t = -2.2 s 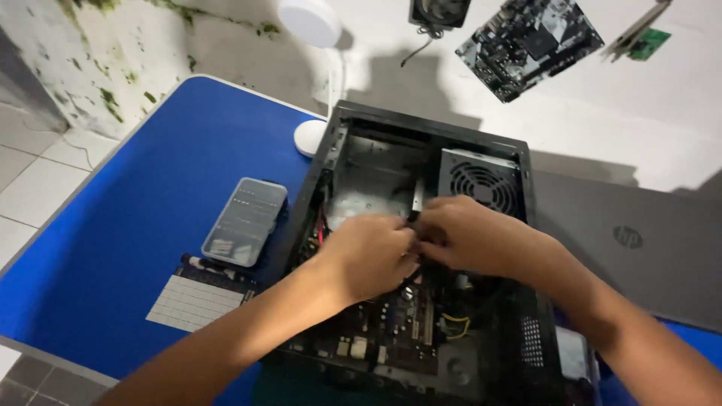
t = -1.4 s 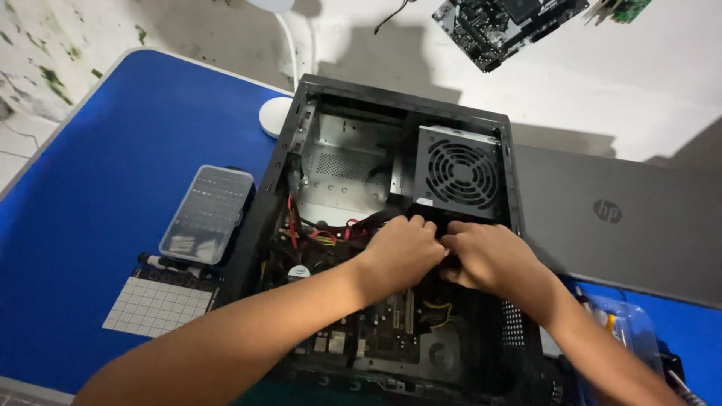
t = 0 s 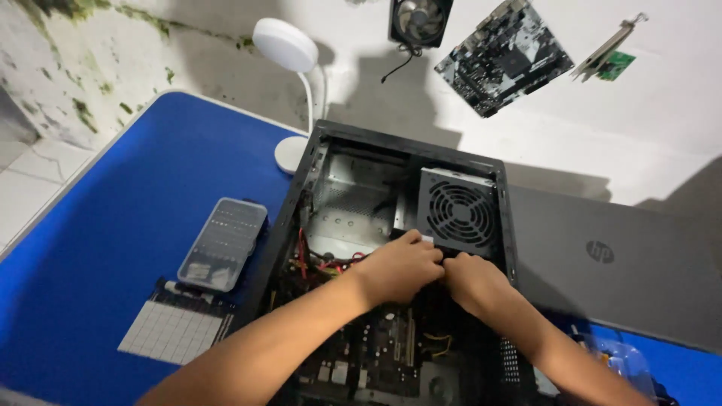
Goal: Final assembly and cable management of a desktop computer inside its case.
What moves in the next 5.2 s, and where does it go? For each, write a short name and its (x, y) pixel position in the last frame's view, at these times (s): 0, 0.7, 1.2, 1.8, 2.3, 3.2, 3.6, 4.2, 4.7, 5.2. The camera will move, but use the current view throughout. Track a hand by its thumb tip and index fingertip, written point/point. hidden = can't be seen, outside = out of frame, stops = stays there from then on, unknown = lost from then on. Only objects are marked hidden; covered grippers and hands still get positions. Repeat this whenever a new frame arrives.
black power supply cable bundle: (440, 259) (414, 258) stops
left hand: (416, 284)/(430, 276) (404, 256)/(387, 252) (401, 239)/(391, 249) (395, 253)/(397, 253) (396, 266)/(396, 263) (401, 263)/(387, 262) (400, 263)/(390, 263) (401, 266)/(396, 270) (403, 266)/(399, 269) (404, 260)/(399, 268)
right hand: (454, 279)/(458, 291) (442, 295)/(443, 275) (445, 289)/(456, 282) (462, 286)/(464, 283) (449, 292)/(457, 294) (456, 291)/(456, 296) (448, 283)/(450, 290) (443, 287)/(450, 294) (448, 292)/(455, 301) (450, 289)/(454, 299)

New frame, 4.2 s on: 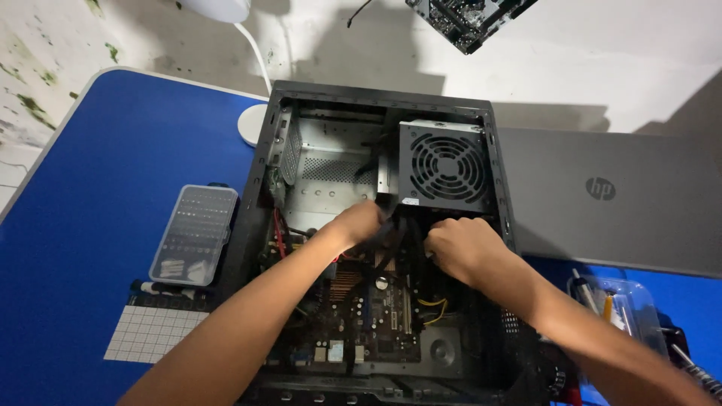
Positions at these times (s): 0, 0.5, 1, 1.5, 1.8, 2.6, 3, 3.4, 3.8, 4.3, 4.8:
left hand: (389, 231)/(386, 236) (391, 232)/(388, 235) (391, 226)/(388, 233) (388, 225)/(390, 239) (388, 227)/(392, 241) (394, 240)/(390, 240) (395, 237)/(392, 241) (393, 234)/(391, 236) (393, 247)/(390, 239) (395, 236)/(390, 236) (394, 250)/(390, 245)
right hand: (434, 249)/(442, 256) (440, 254)/(449, 262) (442, 250)/(447, 260) (434, 246)/(437, 252) (436, 247)/(441, 252) (445, 260)/(455, 273) (450, 270)/(460, 278) (450, 272)/(444, 262) (438, 258)/(443, 261) (434, 247)/(445, 257) (434, 256)/(436, 251)

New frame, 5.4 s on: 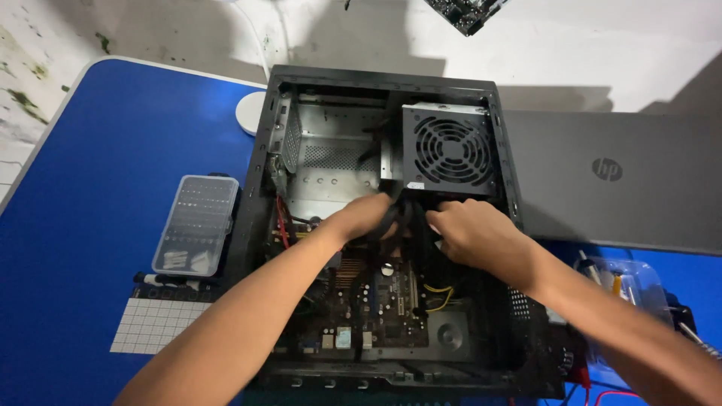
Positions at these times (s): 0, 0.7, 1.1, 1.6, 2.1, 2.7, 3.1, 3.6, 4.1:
black power supply cable bundle: (406, 214) (405, 215) (406, 214) (406, 215) (407, 216) (423, 237) (415, 222) stops
yellow and black power cable: (439, 297) (439, 297) (439, 297) (439, 297) (434, 305) (441, 283) (442, 283) (439, 280) (432, 288)
left hand: (401, 233)/(397, 228) (395, 239)/(396, 235) (397, 234)/(394, 231) (393, 237)/(393, 237) (391, 211)/(393, 216) (415, 230)/(407, 227) (415, 271)/(418, 270) (417, 279)/(413, 273) (407, 269)/(404, 276)
right hand: (449, 239)/(442, 227) (442, 236)/(450, 241) (443, 234)/(450, 242) (444, 225)/(445, 230) (442, 330)/(424, 309) (444, 280)/(444, 280) (451, 269)/(449, 263) (454, 275)/(448, 267) (434, 301)/(431, 307)

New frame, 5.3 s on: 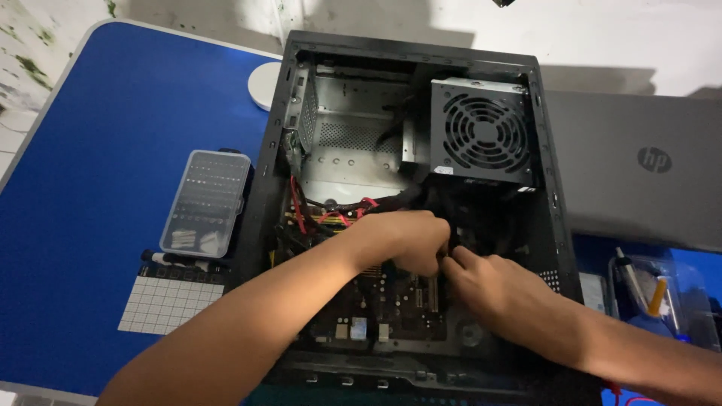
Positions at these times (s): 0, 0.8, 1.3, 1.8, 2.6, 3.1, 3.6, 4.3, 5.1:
left hand: (423, 261)/(416, 261) (433, 271)/(429, 267) (434, 271)/(436, 262) (434, 269)/(436, 264) (444, 277)/(435, 270) (446, 266)/(435, 261) (439, 212)/(420, 218) (432, 184)/(422, 186) (421, 229)/(418, 236)
right hand: (461, 291)/(452, 279) (458, 287)/(459, 284) (461, 285)/(468, 288) (484, 287)/(456, 278) (456, 289)/(472, 292) (452, 286)/(456, 272) (473, 240)/(473, 238) (451, 256)/(458, 265) (446, 212)/(455, 212)

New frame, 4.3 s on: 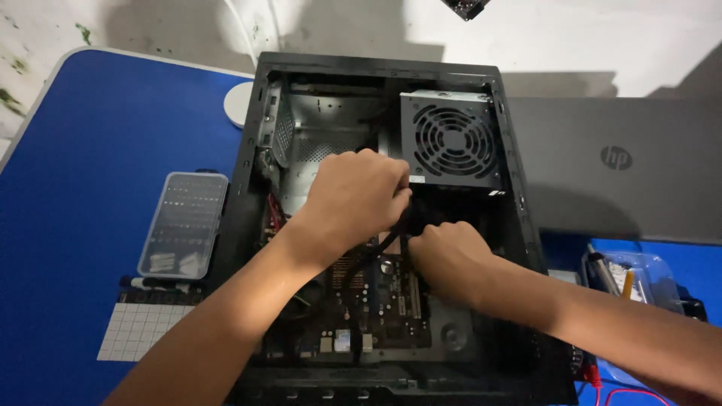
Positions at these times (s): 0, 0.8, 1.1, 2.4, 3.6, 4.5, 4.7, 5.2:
black power supply cable bundle: (406, 217) (410, 202) (409, 206) (413, 215) stops
left hand: (400, 191)/(392, 193) (397, 235)/(394, 242) (390, 242)/(388, 251) (390, 238)/(388, 242) (391, 229)/(388, 240) (393, 233)/(391, 244) (399, 240)/(396, 248) (400, 241)/(399, 235)
right hand: (428, 259)/(435, 268) (416, 217)/(426, 216) (422, 216)/(427, 216) (427, 239)/(438, 230) (440, 235)/(439, 235) (441, 241)/(441, 243) (435, 236)/(435, 238) (437, 230)/(442, 225)

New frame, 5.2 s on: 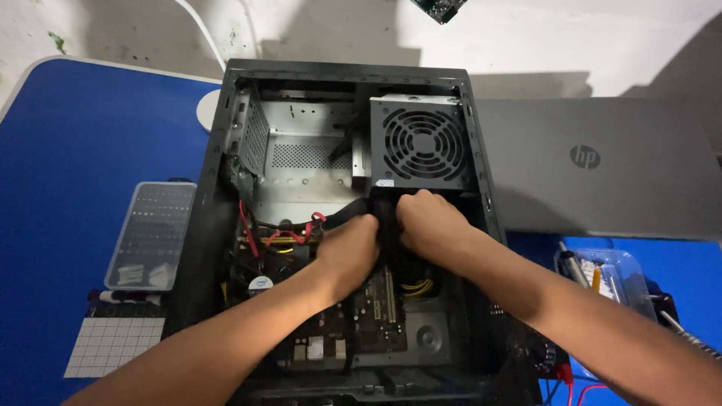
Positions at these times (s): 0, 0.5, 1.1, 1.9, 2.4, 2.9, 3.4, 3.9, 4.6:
left hand: (373, 245)/(374, 239) (378, 241)/(374, 229) (379, 227)/(378, 226) (382, 230)/(377, 230) (382, 232)/(383, 230) (377, 231)/(376, 230) (393, 233)/(380, 233) stops
right hand: (411, 233)/(416, 228) (411, 227)/(412, 225) (409, 225)/(412, 224) (404, 230)/(411, 226) (411, 234)/(421, 231) (406, 228)/(417, 223) (417, 235)/(427, 230) (424, 236)/(430, 236) (421, 241)/(407, 215)

